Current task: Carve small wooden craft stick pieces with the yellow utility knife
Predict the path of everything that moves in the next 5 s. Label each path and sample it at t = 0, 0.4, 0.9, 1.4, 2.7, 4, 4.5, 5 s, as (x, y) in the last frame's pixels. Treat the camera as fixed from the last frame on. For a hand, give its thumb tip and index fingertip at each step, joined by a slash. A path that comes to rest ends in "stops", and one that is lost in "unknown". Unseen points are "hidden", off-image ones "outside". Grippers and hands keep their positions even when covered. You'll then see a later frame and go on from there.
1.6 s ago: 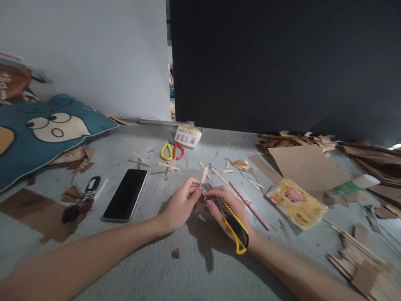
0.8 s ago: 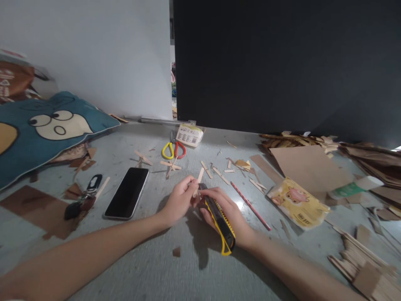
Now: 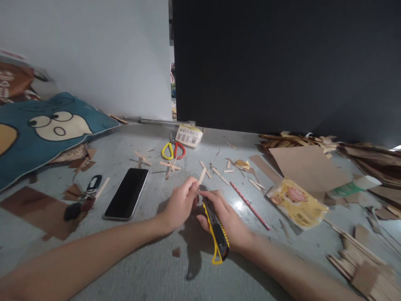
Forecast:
yellow and black utility knife: (215, 227) (221, 230) (215, 226) (217, 222) (215, 199) (239, 220) (238, 220) (239, 216)
small wooden craft stick piece: (202, 177) (205, 179) (202, 178) (195, 180) hidden (202, 210) stops
left hand: (200, 182)/(196, 196) (201, 185)/(196, 198) (201, 180)/(195, 194) (200, 179)/(197, 192) (193, 184)/(198, 182) (201, 195)/(191, 199) stops
right hand: (199, 215)/(197, 194) (205, 212)/(200, 195) (202, 211)/(195, 190) (205, 208)/(203, 184) (212, 194)/(209, 193) (219, 207)/(209, 207) (217, 208)/(207, 208) (216, 204)/(208, 206)

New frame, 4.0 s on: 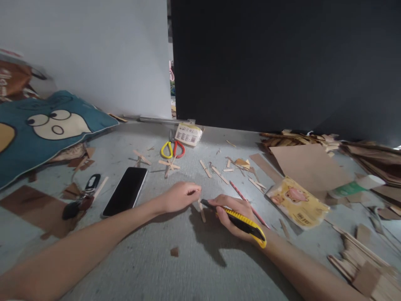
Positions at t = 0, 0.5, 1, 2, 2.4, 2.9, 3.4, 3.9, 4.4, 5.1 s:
small wooden craft stick piece: (201, 210) (201, 210) (201, 210) (202, 204) (202, 203) (199, 193) (198, 180) (203, 182) stops
left hand: (200, 194)/(190, 198) (201, 194)/(190, 197) (201, 194)/(190, 198) (200, 190)/(190, 195) (200, 188)/(190, 195) (200, 181)/(197, 194) (205, 187)/(201, 187) (210, 193)/(209, 185) (208, 194)/(209, 187) (206, 192)/(210, 188)
right hand: (218, 207)/(208, 207) (216, 207)/(206, 207) (215, 204)/(207, 205) (215, 198)/(208, 199) (214, 204)/(206, 201) (211, 204)/(206, 198) (214, 202)/(205, 193) (215, 200)/(208, 193) stops

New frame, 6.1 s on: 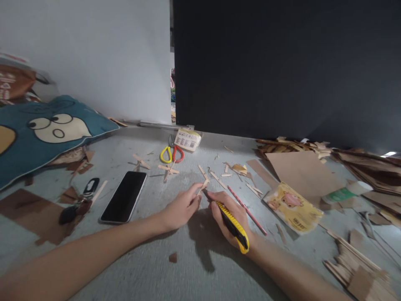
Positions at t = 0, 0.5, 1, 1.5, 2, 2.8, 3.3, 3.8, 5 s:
yellow and black utility knife: (231, 222) (229, 223) (230, 215) (232, 211) (232, 210) (230, 228) (233, 221) hidden (217, 218)
small wooden craft stick piece: (203, 186) (202, 186) (201, 185) (201, 184) (202, 184) (202, 182) (203, 185) (202, 184) (204, 197)
left hand: (206, 195)/(208, 191) (201, 194)/(206, 192) (201, 193)/(206, 189) (204, 191)/(206, 190) (207, 190)/(206, 190) (205, 192)/(205, 191) (205, 192)/(208, 193) (204, 190)/(208, 190) (204, 200)/(205, 202)
right hand: (214, 203)/(206, 197) (211, 203)/(204, 199) (212, 196)/(208, 196) (213, 193)/(207, 193) (211, 193)/(209, 193) (210, 206)/(208, 203) (211, 201)/(210, 201) unknown

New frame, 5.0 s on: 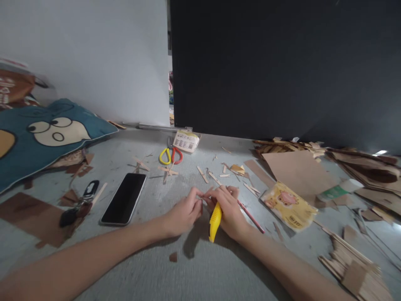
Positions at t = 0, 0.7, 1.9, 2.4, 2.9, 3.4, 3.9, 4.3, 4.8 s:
yellow and black utility knife: (216, 217) (211, 215) (240, 228) (237, 228) (236, 228) (231, 228) (234, 222) (232, 216) (228, 218)
small wooden craft stick piece: (203, 197) (203, 196) (205, 189) (205, 190) (204, 189) (203, 188) (202, 187) (201, 185) (199, 186)
left hand: (203, 200)/(204, 202) (205, 200)/(204, 202) (202, 197)/(207, 197) (203, 200)/(207, 196) (202, 199)/(206, 195) (201, 202)/(204, 196) (204, 199)/(205, 198) (203, 190)/(203, 196) (201, 186)/(196, 197)
right hand: (208, 197)/(203, 199) (207, 197)/(205, 200) (220, 204)/(208, 201) (218, 207)/(204, 203) (217, 205)/(205, 202) (213, 203)/(203, 197) (214, 197)/(203, 194) (213, 198)/(203, 191) (206, 200)/(200, 192)

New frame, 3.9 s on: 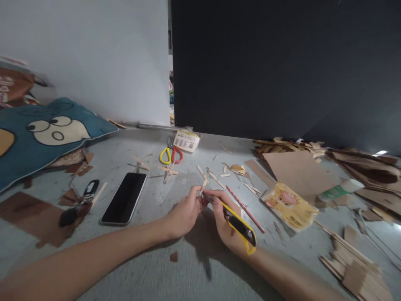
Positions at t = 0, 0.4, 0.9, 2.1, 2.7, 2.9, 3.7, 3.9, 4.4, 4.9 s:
yellow and black utility knife: (235, 222) (233, 216) (229, 218) (227, 207) (225, 202) (225, 202) (219, 224) (218, 223) (219, 214) (211, 219)
small wooden craft stick piece: (203, 186) (202, 185) (200, 185) (195, 182) (194, 181) (194, 181) (195, 184) (195, 184) (191, 185) (191, 188)
left hand: (204, 199)/(206, 197) (204, 190)/(203, 196) (202, 186)/(196, 197) (197, 181)/(192, 194) (195, 178)/(190, 192) (196, 178)/(190, 192) (198, 186)/(194, 195) (198, 186)/(194, 195) (196, 182)/(192, 191) (195, 181)/(190, 193)
right hand: (215, 197)/(204, 194) (213, 198)/(203, 191) (207, 200)/(200, 192) (215, 198)/(206, 194) (215, 196)/(206, 188) (215, 196)/(205, 189) (210, 211)/(199, 202) (209, 211)/(199, 202) (206, 208)/(201, 195) (200, 214)/(200, 201)

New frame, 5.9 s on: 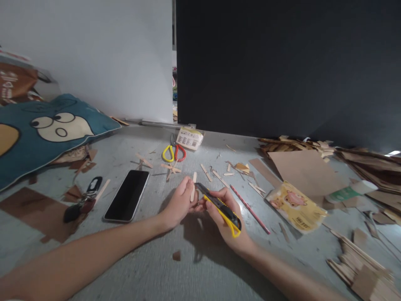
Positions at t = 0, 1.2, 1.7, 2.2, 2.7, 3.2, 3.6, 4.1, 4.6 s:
yellow and black utility knife: (222, 210) (217, 197) (222, 189) (213, 194) (217, 195) stops
small wooden craft stick piece: (194, 186) (195, 179) (199, 179) stops
left hand: (199, 177)/(192, 190) (203, 183)/(198, 186) (206, 189)/(201, 188) (208, 193)/(203, 187) (206, 192)/(202, 188) (205, 190)/(199, 189) (204, 189)/(198, 188) (199, 187)/(198, 190) (198, 185)/(198, 191)
right hand: (206, 201)/(211, 199) (214, 202)/(210, 183) (218, 191)/(217, 175) (216, 198)/(207, 185) stops

